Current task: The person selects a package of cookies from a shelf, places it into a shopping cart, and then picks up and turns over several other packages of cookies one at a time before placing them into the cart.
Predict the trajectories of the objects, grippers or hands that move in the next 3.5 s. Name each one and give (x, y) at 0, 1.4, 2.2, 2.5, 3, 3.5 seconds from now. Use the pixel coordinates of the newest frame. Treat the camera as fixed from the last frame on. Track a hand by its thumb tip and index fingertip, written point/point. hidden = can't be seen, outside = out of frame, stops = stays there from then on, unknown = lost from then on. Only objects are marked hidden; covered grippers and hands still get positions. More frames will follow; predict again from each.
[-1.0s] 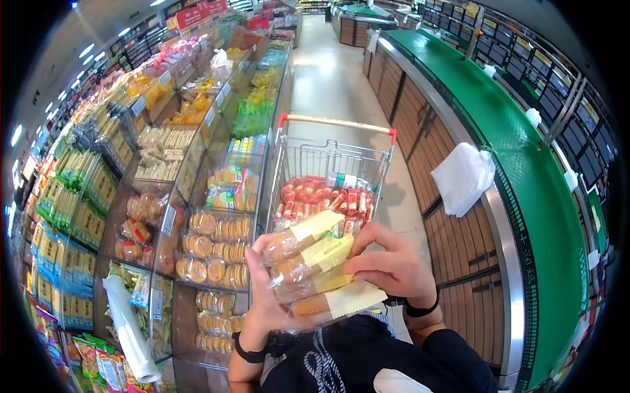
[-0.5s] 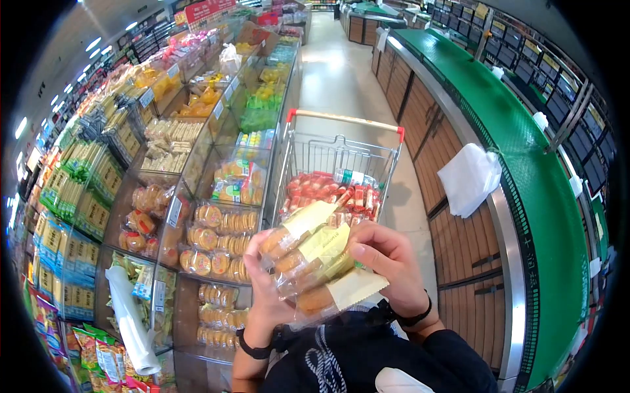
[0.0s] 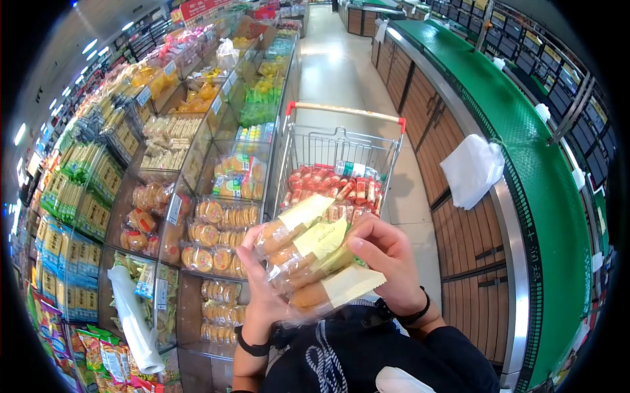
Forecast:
bunch of yellow cookie packages: (315, 257) (334, 273) (302, 256) (298, 248) (315, 262) (319, 246)
left hand: (324, 297)/(233, 234) (280, 242)/(300, 232) (274, 268)/(291, 252) (295, 271)/(291, 254) (320, 278)/(291, 266) (323, 244)/(306, 244)
right hand: (353, 244)/(350, 246) (362, 230)/(363, 225) (342, 221)/(330, 197) (310, 253)/(315, 222) (335, 251)/(334, 247) (365, 252)/(365, 247)

